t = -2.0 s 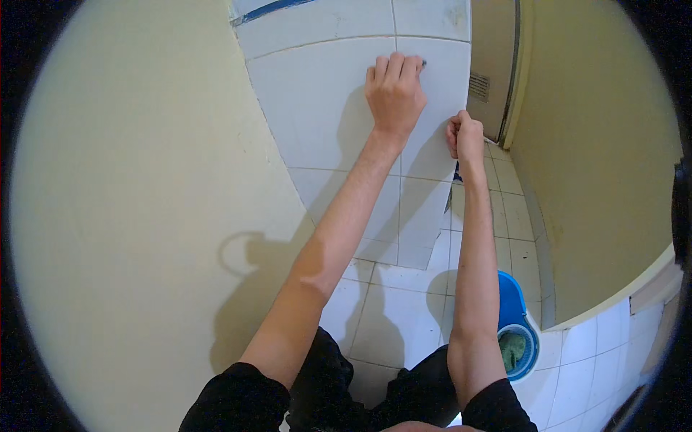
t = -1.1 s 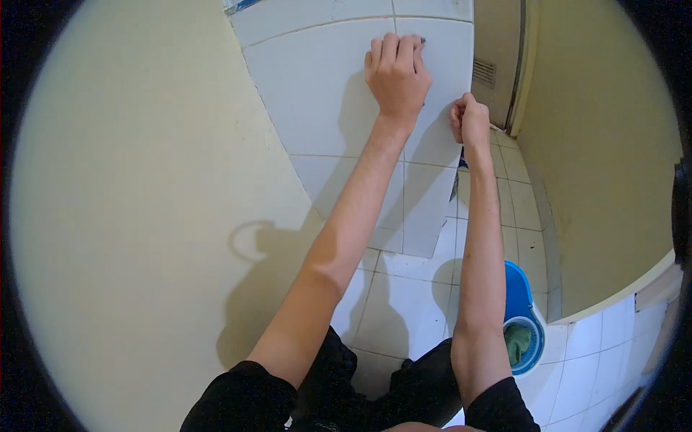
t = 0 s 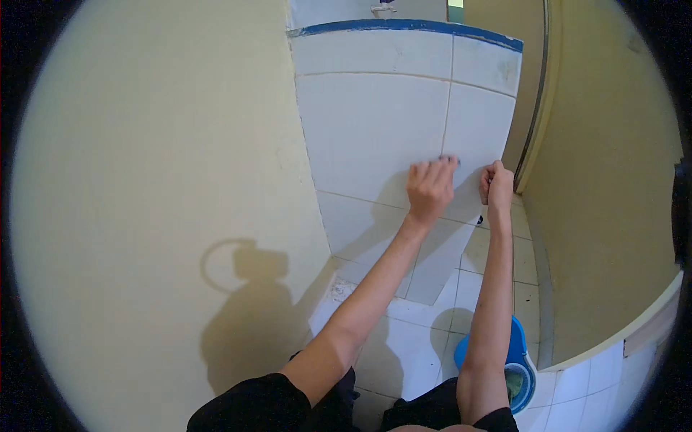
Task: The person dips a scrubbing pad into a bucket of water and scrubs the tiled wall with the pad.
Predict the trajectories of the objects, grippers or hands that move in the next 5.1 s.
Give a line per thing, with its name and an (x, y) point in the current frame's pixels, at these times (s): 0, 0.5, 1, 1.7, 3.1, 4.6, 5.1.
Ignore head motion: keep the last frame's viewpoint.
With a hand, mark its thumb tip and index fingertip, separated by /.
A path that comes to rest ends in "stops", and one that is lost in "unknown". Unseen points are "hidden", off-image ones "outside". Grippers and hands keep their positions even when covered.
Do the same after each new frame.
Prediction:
steel wool scrubbing pad: (448, 163) (443, 185) (448, 172) (483, 186) hidden (483, 346) (483, 345)
left hand: (451, 165)/(452, 160) (451, 189)/(455, 185) (453, 177)/(455, 173) (491, 158)/(491, 155) (484, 366)/(489, 362) (506, 344)/(512, 342) (499, 341)/(506, 340)
right hand: (494, 158)/(486, 185) (493, 159)/(488, 184) (499, 159)/(491, 186) (502, 178)/(499, 182) (607, 208)/(593, 223) (616, 213)/(603, 236) (615, 250)/(614, 255)

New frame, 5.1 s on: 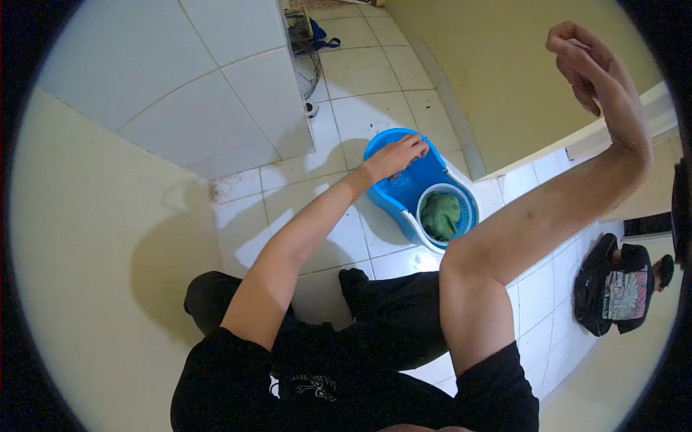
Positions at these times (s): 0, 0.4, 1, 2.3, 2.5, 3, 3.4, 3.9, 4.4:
left hand: (412, 164)/(421, 160) (415, 166)/(425, 165) (416, 172)/(424, 169) (417, 163)/(424, 159) (416, 162)/(422, 159) (409, 168)/(411, 166) (407, 171)/(413, 166) (403, 158)/(412, 150) (406, 145)/(416, 135)
right hand: (556, 36)/(551, 44) (559, 59)/(554, 55) (524, 38)/(525, 42) (493, 13)/(500, 19) (497, 15)/(503, 23) (493, 13)/(501, 20) (499, 17)/(503, 25) (502, 14)/(509, 26) (496, 11)/(502, 24)

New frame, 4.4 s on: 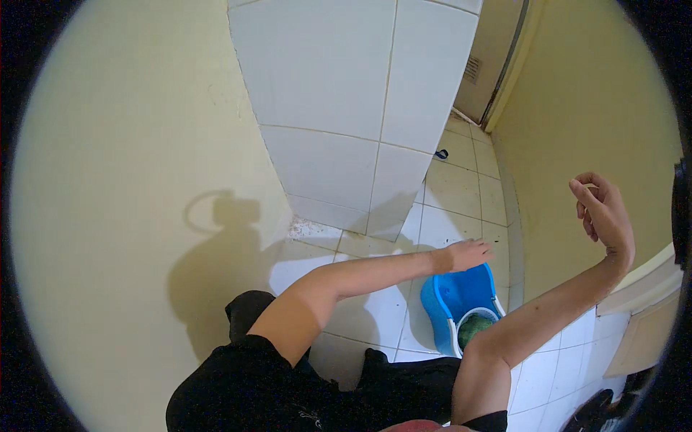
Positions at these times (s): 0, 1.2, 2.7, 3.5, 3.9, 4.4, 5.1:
steel wool scrubbing pad: hidden (411, 28) (397, 38) (405, 36) (408, 43) (427, 65) (452, 29)
left hand: (471, 266)/(481, 260) (418, 35)/(415, 19) (405, 48)/(407, 35) (410, 49)/(412, 39) (414, 55)/(416, 44) (426, 71)/(431, 59) (454, 51)/(463, 36)
right hand: (573, 179)/(575, 188) (531, 150)/(535, 159) (469, 120)/(481, 137) (445, 125)/(463, 140) (444, 129)/(462, 142) (442, 126)/(459, 140) (459, 119)/(463, 133)

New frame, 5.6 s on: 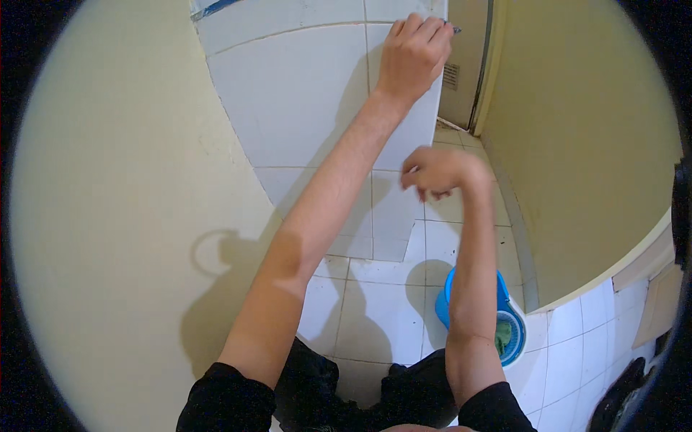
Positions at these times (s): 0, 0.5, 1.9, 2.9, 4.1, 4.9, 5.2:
steel wool scrubbing pad: (448, 31) (418, 71) (404, 91) (422, 99) (433, 63) (436, 52) (436, 49)
left hand: (448, 43)/(452, 29) (423, 85)/(424, 73) (409, 104)/(412, 88) (423, 105)/(426, 93) (431, 68)/(434, 60) (436, 65)/(436, 57) (438, 62)/(437, 53)
right hand: (405, 184)/(411, 189) (328, 204)/(322, 193) (388, 183)/(397, 198) (444, 153)/(450, 166) (434, 157)/(445, 169) stops

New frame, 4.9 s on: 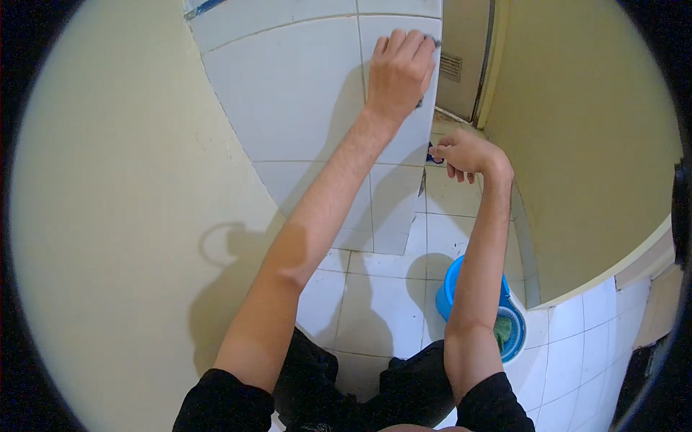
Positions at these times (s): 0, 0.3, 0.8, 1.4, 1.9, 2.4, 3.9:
steel wool scrubbing pad: (429, 49) (430, 45) (421, 72) (401, 96) (406, 111) (410, 108) (417, 113)
left hand: (429, 61)/(429, 53) (431, 58)/(430, 49) (426, 64)/(421, 62) (400, 100)/(385, 89) (398, 113)/(393, 100) (400, 111)/(396, 95) (403, 108)/(403, 102)
right hand: (432, 153)/(441, 164) (433, 149)/(443, 162) (443, 91)/(449, 110) (402, 88)/(414, 109) (410, 91)/(421, 108) (414, 82)/(422, 100) (418, 89)/(427, 107)

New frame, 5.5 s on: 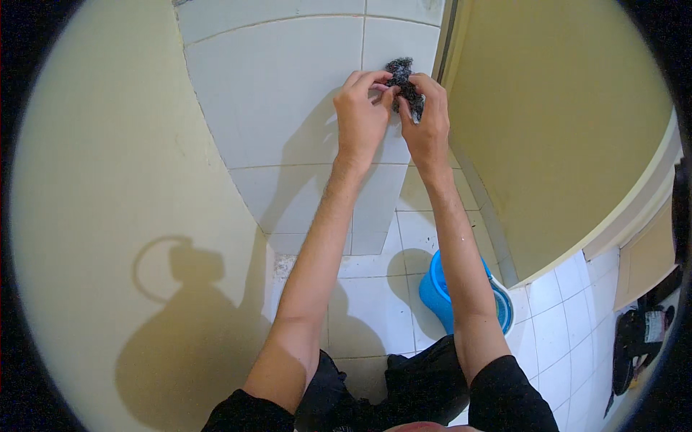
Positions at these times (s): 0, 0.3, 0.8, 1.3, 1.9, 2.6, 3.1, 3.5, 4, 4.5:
steel wool scrubbing pad: (403, 84) (404, 87) (402, 81) (407, 80) (410, 72) (399, 70) (387, 70) (390, 72) (387, 58) (392, 61)
left hand: (394, 88)/(389, 74) (392, 92)/(391, 75) (388, 90)/(392, 73) (382, 84)/(384, 67) (333, 64)/(329, 49) (324, 79)/(325, 67) (333, 79)/(334, 67) (329, 78)/(330, 66) (341, 91)/(341, 79) (341, 93)/(342, 81)
right hand: (400, 99)/(413, 76) (401, 97)/(416, 76) (400, 95)/(404, 82) (396, 97)/(408, 67) (406, 92)/(409, 63) (394, 89)/(398, 57) (393, 94)/(383, 57) (396, 95)/(387, 59) (396, 85)/(385, 50) (397, 86)/(388, 53)

